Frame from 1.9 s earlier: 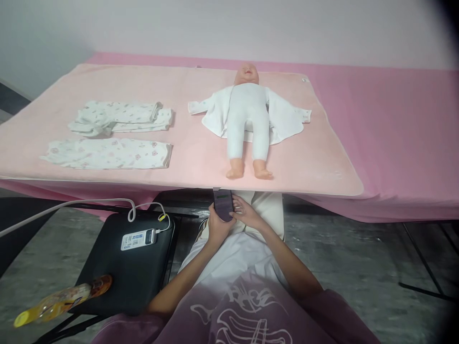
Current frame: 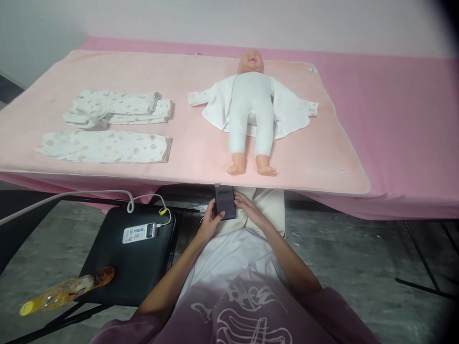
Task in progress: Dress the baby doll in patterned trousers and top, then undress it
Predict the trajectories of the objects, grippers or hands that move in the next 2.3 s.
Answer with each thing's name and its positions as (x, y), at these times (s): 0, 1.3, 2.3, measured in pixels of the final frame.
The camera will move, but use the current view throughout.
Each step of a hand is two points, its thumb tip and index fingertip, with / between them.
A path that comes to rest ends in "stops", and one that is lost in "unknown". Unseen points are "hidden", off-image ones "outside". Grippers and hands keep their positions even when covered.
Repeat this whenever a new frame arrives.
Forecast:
right hand: (233, 201)/(229, 192) (230, 208)/(230, 192) (229, 209)/(231, 192)

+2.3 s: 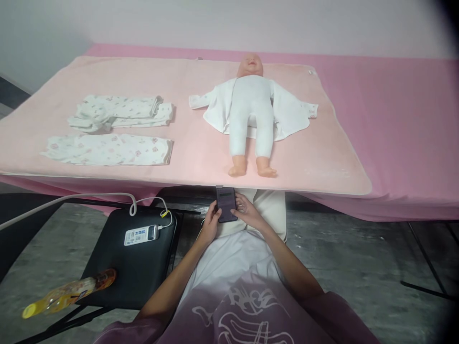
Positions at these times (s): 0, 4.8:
white baby trousers with pink pattern: (110, 150) (281, 103)
left hand: (221, 208)/(221, 200) outside
right hand: (230, 211)/(232, 194) outside/(335, 6)

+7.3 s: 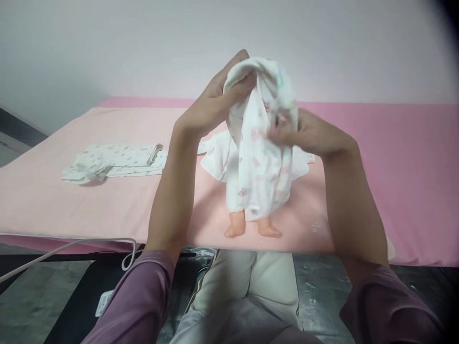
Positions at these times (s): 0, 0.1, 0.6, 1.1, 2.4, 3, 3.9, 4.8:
white baby trousers with pink pattern: (263, 134) (260, 139) (280, 123) (294, 110) (235, 229) (240, 224) (250, 202) (254, 205)
left hand: (260, 83)/(246, 95) (257, 74)/(248, 95) (270, 99)/(261, 112) (280, 91)/(276, 115) (228, 239)/(223, 236) (220, 238)/(221, 238) (225, 206)/(223, 198) (254, 179)/(253, 186)
right hand: (266, 134)/(260, 133) (262, 160)/(258, 148) (286, 136)/(270, 129) (313, 122)/(300, 137) (241, 227)/(245, 228) (243, 224)/(247, 216) unknown

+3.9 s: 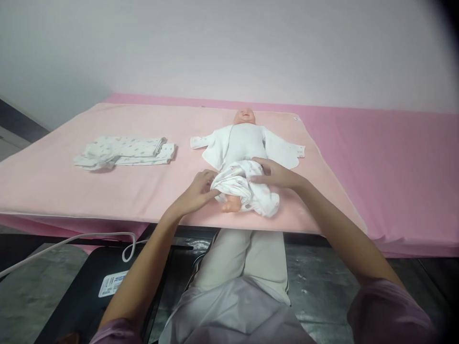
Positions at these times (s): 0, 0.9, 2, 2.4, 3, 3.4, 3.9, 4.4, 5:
left hand: (224, 188)/(222, 183) (249, 167)/(249, 174) (253, 164)/(254, 172) (245, 185)/(248, 184) (247, 184)/(251, 181) (246, 192)/(250, 186) (252, 185)/(257, 181) (250, 178)/(259, 176) (249, 184)/(251, 185)

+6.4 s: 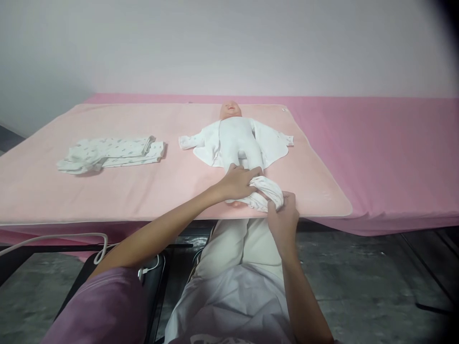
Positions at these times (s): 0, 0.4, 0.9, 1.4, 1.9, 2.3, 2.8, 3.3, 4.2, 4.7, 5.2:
white baby trousers with pink pattern: (263, 193) (252, 182) (247, 179) (246, 179) (245, 179) (246, 181) (239, 171) (236, 162) stops
left hand: (254, 187)/(259, 183) (249, 181)/(252, 175) unknown
right hand: (272, 201)/(277, 196) (259, 184)/(263, 180) (249, 159)/(262, 158) (238, 155)/(260, 159) (245, 165)/(252, 164) (254, 160)/(264, 166) (260, 144)/(270, 155) (234, 126)/(250, 137) (241, 122)/(250, 127) (249, 122)/(246, 134) (245, 117)/(252, 129)

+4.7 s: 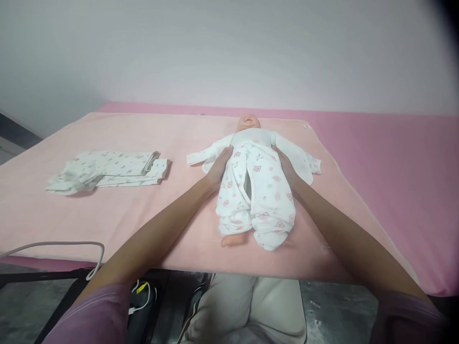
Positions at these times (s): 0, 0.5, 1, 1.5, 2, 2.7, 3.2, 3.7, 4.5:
white baby trousers with pink pattern: (254, 193) (253, 189) (252, 189) (251, 186) (250, 185) (250, 183) (251, 185) (251, 199) (253, 188)
left hand: (237, 146)/(240, 156) (242, 140)/(234, 150) (237, 145)/(235, 149) (240, 135)/(235, 142) (230, 145)/(229, 143) (221, 220)/(221, 226) (208, 230)/(205, 229) (221, 272)/(222, 252) (256, 241)/(259, 241)
right hand: (272, 146)/(265, 157) (266, 138)/(273, 150) (272, 142)/(272, 153) (262, 137)/(270, 143) (271, 147)/(271, 140) (232, 236)/(238, 227) (244, 229)/(240, 222) (265, 279)/(256, 254) (269, 244)/(278, 237)

